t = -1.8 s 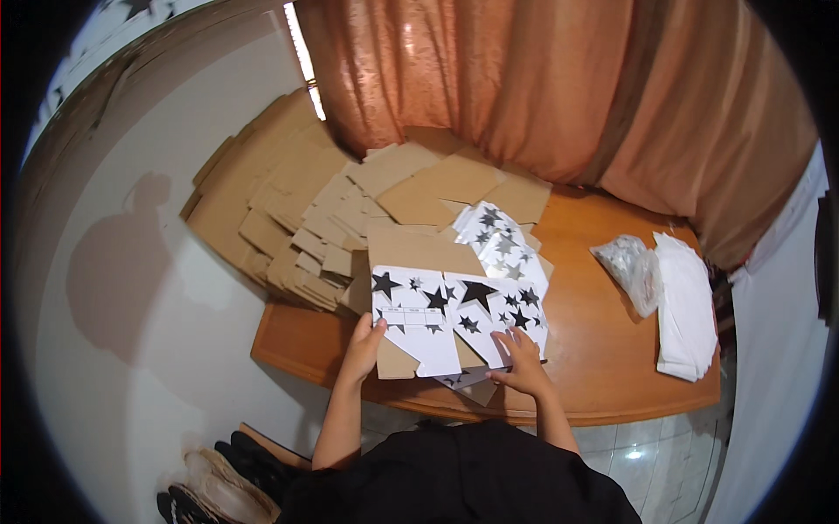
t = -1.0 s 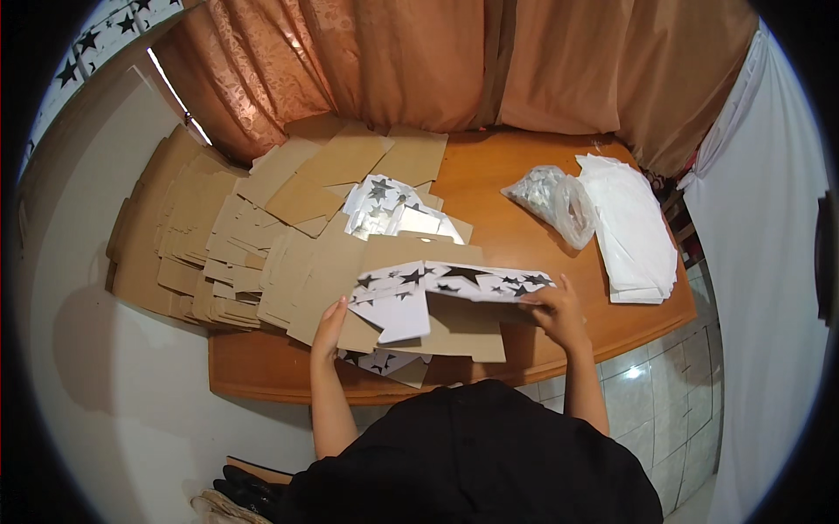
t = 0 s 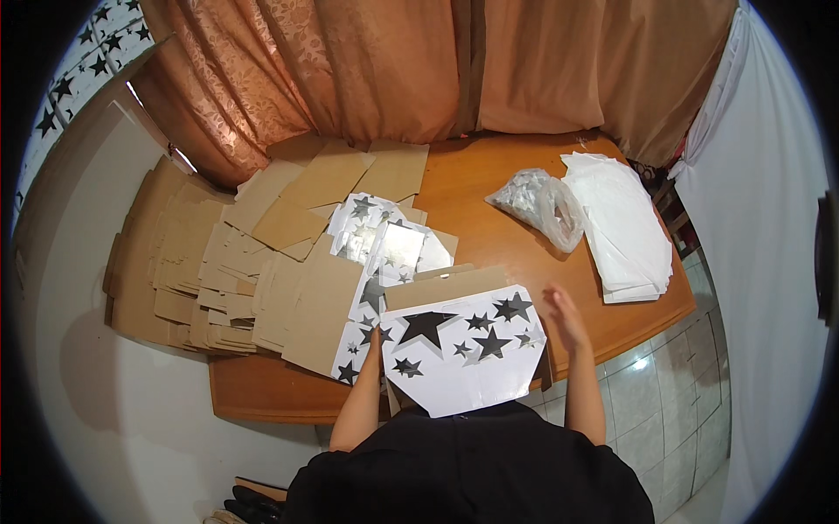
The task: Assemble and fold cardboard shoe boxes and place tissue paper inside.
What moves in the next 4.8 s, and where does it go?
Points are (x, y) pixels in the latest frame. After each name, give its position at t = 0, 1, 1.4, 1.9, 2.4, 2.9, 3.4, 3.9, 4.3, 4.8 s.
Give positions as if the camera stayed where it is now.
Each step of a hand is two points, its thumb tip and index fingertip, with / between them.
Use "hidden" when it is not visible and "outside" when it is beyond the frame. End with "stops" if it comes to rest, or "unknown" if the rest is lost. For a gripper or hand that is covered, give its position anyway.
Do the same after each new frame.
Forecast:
star-patterned cardboard shoe box: (461, 343) (466, 346) (463, 348) (471, 349) (453, 326) (458, 320) (461, 323) (452, 324) stops
left hand: (383, 310)/(403, 313) (392, 301)/(401, 295) (391, 298)/(397, 310) (339, 336)/(342, 313) (370, 305)/(380, 293) (403, 367)/(401, 338) (404, 347)/(397, 323) (419, 349)/(413, 326) (397, 322)/(379, 297) (418, 320)/(394, 287)
right hand: (556, 293)/(548, 287) (528, 322)/(520, 316) (532, 282)/(516, 283) (531, 288)/(522, 289) (529, 290)/(520, 280) (545, 287)/(534, 270) (553, 289)/(537, 267) (501, 315)/(515, 273) (499, 318)/(513, 279) (493, 315)/(510, 285)

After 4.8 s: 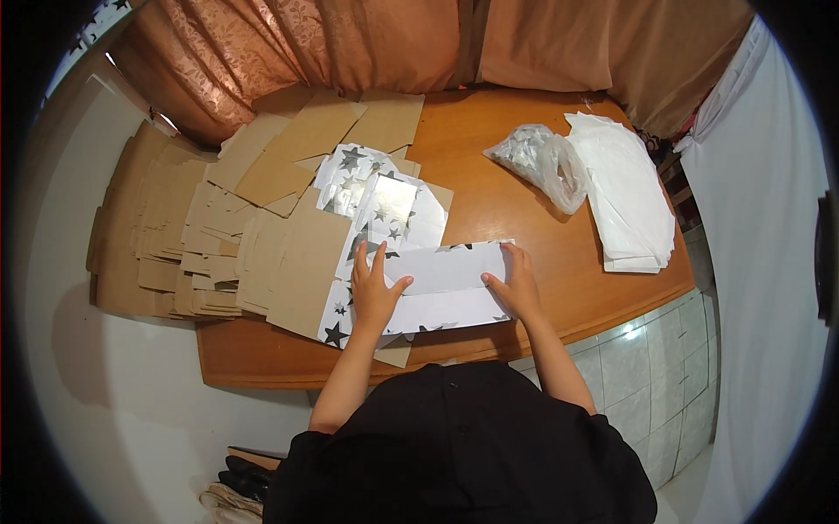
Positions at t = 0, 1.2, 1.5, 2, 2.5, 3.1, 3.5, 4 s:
star-patterned cardboard shoe box: (443, 287) (459, 251) (459, 252) (453, 265) (454, 264) (450, 268) (448, 262) (496, 245)
left hand: (407, 280)/(382, 245) (339, 250)/(364, 243) (352, 267)/(357, 261) (387, 300)/(388, 280) (406, 334)/(406, 321) (450, 319)/(445, 286) (453, 317)/(445, 285) (506, 299)/(488, 272)
right hand: (487, 277)/(507, 245) (579, 227)/(549, 236) (559, 263)/(559, 265) (524, 292)/(523, 277) (506, 329)/(507, 316) (454, 323)/(451, 286) (464, 295)/(460, 270) (566, 284)/(566, 269)

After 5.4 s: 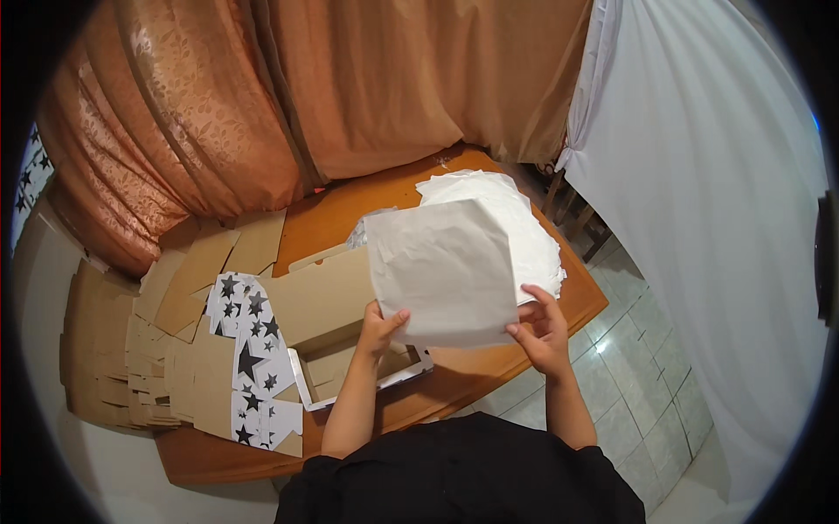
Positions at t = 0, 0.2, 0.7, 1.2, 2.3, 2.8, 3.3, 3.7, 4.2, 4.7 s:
white tissue paper sheet: (442, 272) (397, 305) (355, 339) (355, 347) (377, 360) (369, 356) (371, 355) (364, 349) (380, 377) (376, 381)
small silica gel packet: hidden hidden hidden hidden hidden hidden hidden hidden (379, 290) (386, 339)
left hand: (406, 313)/(404, 291) (360, 335)/(358, 322) (310, 338)/(307, 347) (365, 358)/(372, 338) (373, 367)/(385, 359) (374, 386)/(375, 389) (375, 348)/(371, 340) (375, 371)/(355, 343) (400, 384)/(396, 388) (381, 367)/(385, 358)
right hand: (510, 323)/(516, 293) (473, 323)/(473, 310) (403, 317)/(407, 317) (401, 324)/(406, 315) (416, 325)/(405, 321) (420, 270)/(413, 265) (418, 269)/(414, 258) (420, 263)/(420, 258) (400, 284)/(394, 288) (401, 334)/(391, 327)

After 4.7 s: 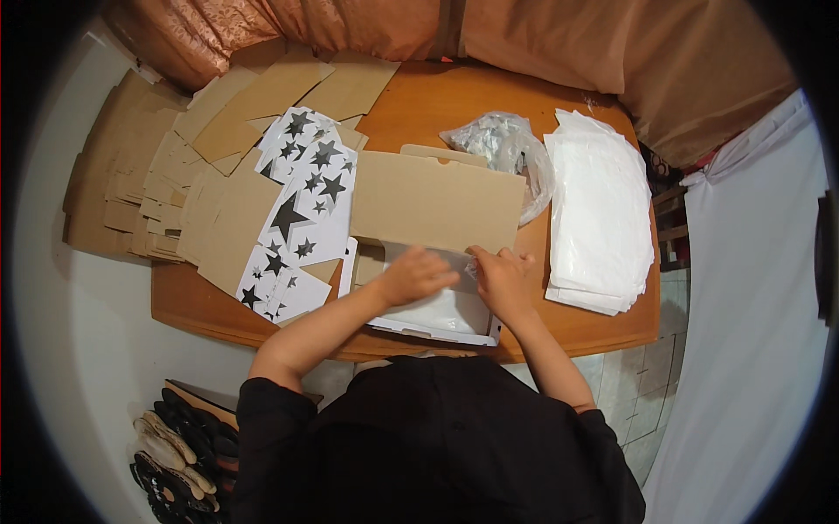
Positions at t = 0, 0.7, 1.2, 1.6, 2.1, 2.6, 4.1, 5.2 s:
star-patterned cardboard shoe box: (426, 246) (426, 246) (430, 263) (426, 283) (427, 272) (430, 266) (432, 256) (418, 268)
small silica gel packet: (472, 269) (436, 304) (428, 309) (428, 309) hidden hidden hidden hidden
left hand: (440, 286)/(450, 279) (401, 318)/(407, 316) (398, 319)/(398, 304) (405, 327)/(410, 317) (408, 328)/(418, 325) (391, 303)/(373, 272) (393, 298)/(381, 276) (409, 311)/(378, 288)
right hand: (482, 264)/(475, 250) (443, 297)/(442, 284) (509, 203)/(536, 182) (501, 258)/(523, 228) (464, 313)/(489, 282) (466, 309)/(486, 285) (434, 307)/(431, 295) (483, 258)/(470, 255)

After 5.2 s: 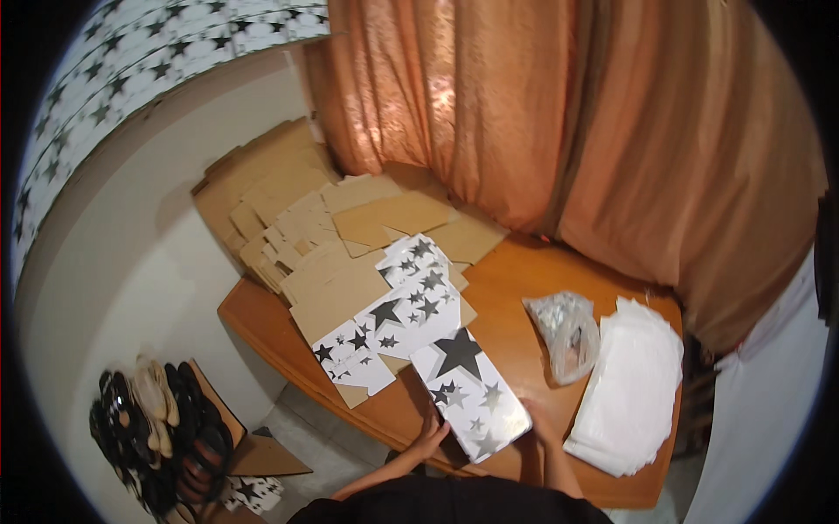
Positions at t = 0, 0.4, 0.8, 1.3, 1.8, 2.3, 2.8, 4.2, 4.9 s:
star-patterned cardboard shoe box: (469, 394) (456, 402) (245, 521) hidden hidden hidden hidden hidden hidden
left hand: (448, 424)/(429, 399) (425, 454)/(410, 409) outside unknown
right hand: (523, 403)/(514, 399) (505, 467)/(508, 408) outside/(309, 489) unknown

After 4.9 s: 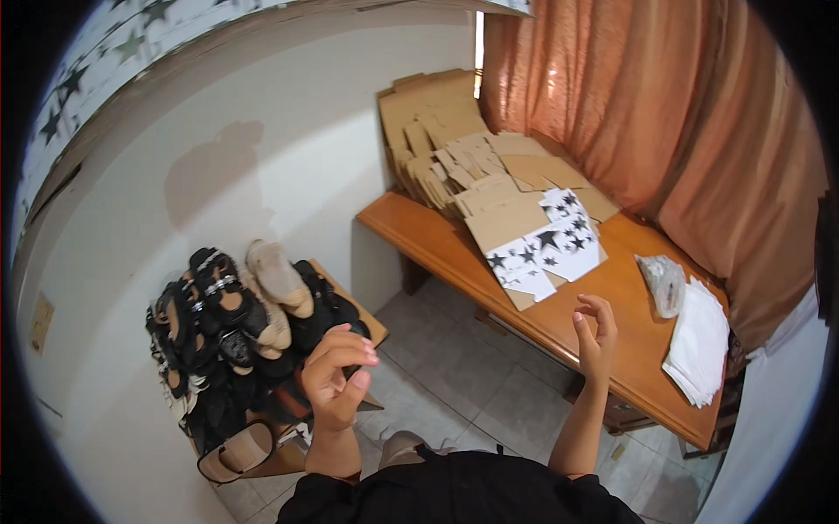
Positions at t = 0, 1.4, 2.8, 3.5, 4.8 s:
star-patterned cardboard shoe box: (531, 240) (541, 223) (587, 253) (578, 303) (575, 268)
left hand: (371, 375)/(373, 359) (525, 259)/(526, 252) (533, 206)/(545, 216) (537, 257)/(538, 259) (537, 243)/(543, 228)
right hand: (577, 315)/(579, 300) (583, 296)/(593, 293) (638, 278)/(626, 276) (614, 324)/(609, 326) (626, 325)/(612, 327)

